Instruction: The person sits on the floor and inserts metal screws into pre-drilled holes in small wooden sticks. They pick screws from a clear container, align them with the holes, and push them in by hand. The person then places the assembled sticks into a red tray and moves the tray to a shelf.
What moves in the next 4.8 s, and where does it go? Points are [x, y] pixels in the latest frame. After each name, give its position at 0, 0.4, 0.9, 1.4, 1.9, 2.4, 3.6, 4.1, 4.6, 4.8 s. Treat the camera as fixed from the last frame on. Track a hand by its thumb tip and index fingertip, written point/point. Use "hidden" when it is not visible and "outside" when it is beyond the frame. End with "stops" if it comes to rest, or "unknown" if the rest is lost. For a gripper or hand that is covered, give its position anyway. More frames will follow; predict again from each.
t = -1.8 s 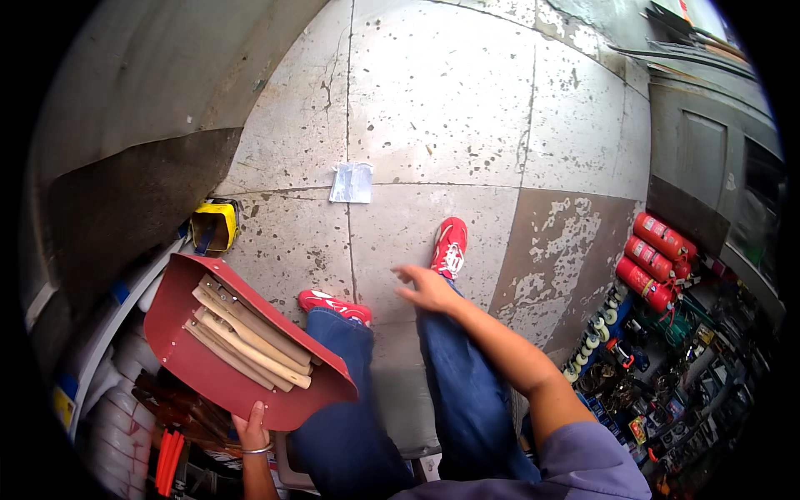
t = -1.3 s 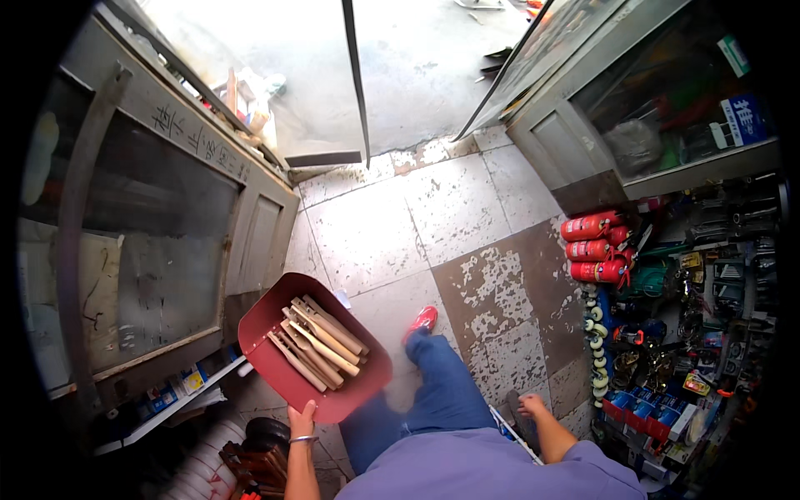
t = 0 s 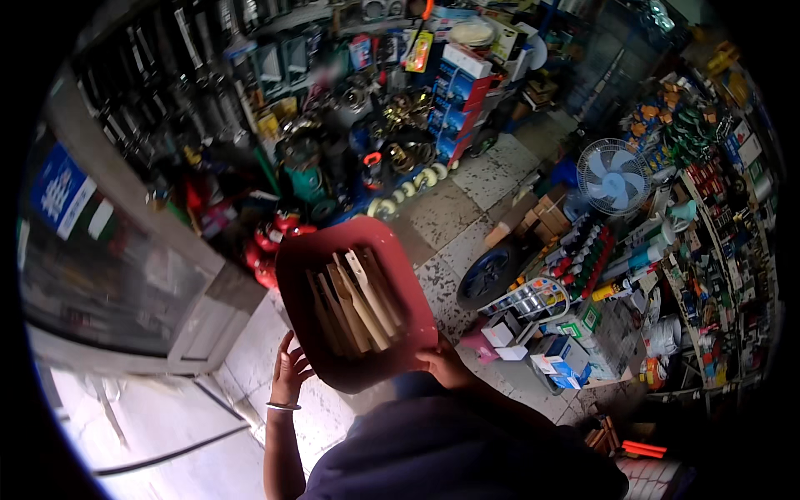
red tray with wooden sticks: [356, 304] [434, 180] [472, 114] [528, 107] [555, 77] [589, 90] [629, 115] [654, 144] [672, 176] [681, 191]
left hand: [284, 351]/[289, 335] [320, 329]/[317, 335] [348, 166]/[346, 169] [437, 141]/[434, 145] [486, 125]/[484, 127] [528, 92]/[527, 94] [605, 105]/[604, 107] [635, 129]/[634, 132] [670, 165]/[669, 169] [677, 178]/[676, 180]
right hand: [421, 349]/[417, 328] [467, 233]/[465, 218] [483, 146]/[488, 144] [536, 129]/[543, 132] [563, 93]/[566, 95] [589, 99]/[593, 103] [621, 110]/[625, 117] [644, 134]/[647, 141] [664, 163]/[666, 169] [674, 180]/[675, 186]

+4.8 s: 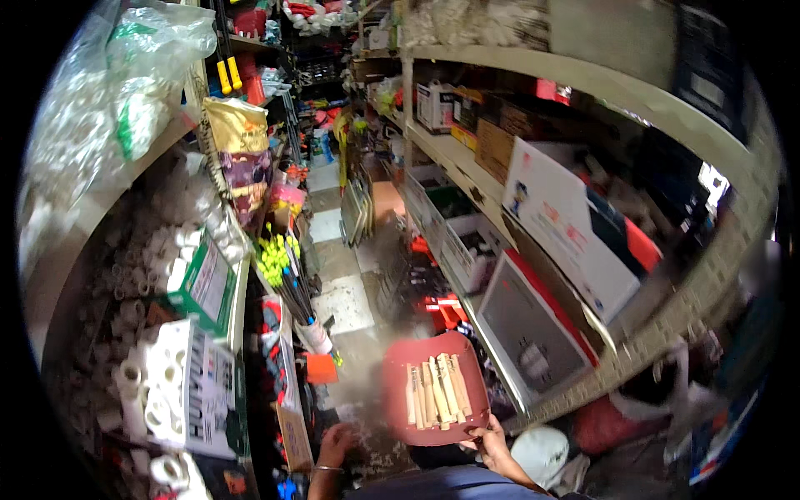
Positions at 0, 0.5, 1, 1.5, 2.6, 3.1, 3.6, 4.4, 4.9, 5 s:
red tray with wooden sticks: [436, 389] [354, 248] [338, 204] [306, 109] [288, 11] outside outside [256, 3] stops
left hand: [350, 431]/[351, 426] [312, 342]/[313, 339] [303, 228]/[305, 227] [282, 186]/[281, 191] [262, 113]/[261, 106] stops
right hand: [472, 432]/[476, 413] [388, 273]/[388, 263] [362, 219]/[363, 213] [331, 115]/[330, 113] [315, 7]/[311, 8] outside [283, 1]/[278, 2] [270, 3]/[270, 3] [263, 6]/[263, 2] [263, 5]/[265, 0]

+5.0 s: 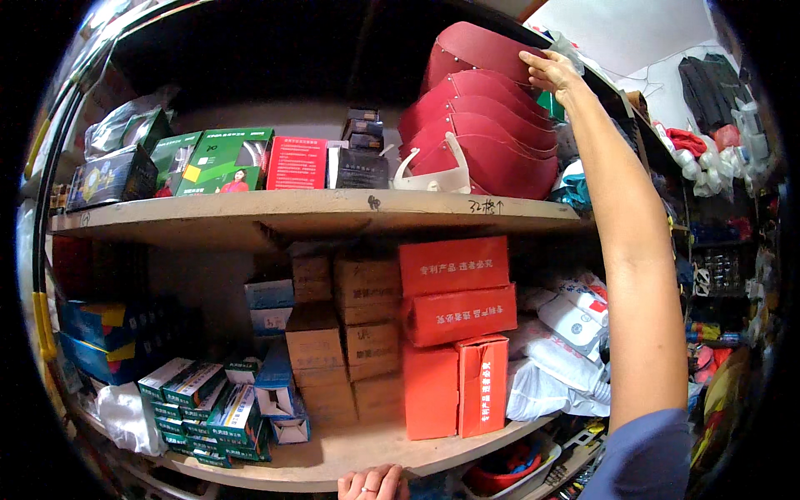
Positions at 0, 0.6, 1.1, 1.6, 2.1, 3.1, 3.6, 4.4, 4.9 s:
left hand: [405, 478]/[399, 467] [403, 479]/[398, 468] [385, 476]/[385, 471] [393, 468]/[379, 463] unknown
right hand: [517, 55]/[532, 50] [517, 74]/[522, 75] [554, 189]/[572, 159] outside outside unknown

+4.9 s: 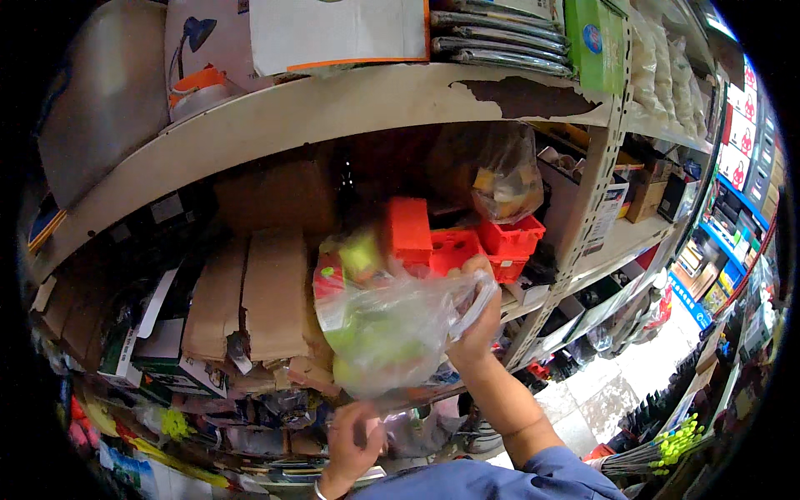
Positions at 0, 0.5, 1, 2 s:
clear plastic bag of yellow-green items: [385, 319] [386, 350] [379, 351] [382, 324]
red plastic junction boxes: [409, 230] [409, 230] [405, 223] [389, 185]
left hand: [377, 431]/[365, 410] [412, 291]/[420, 222] [446, 300]/[441, 252] [384, 163]/[365, 145]
right hand: [474, 278]/[462, 292] [434, 337]/[425, 340] [417, 359]/[413, 355] [413, 384]/[409, 371]

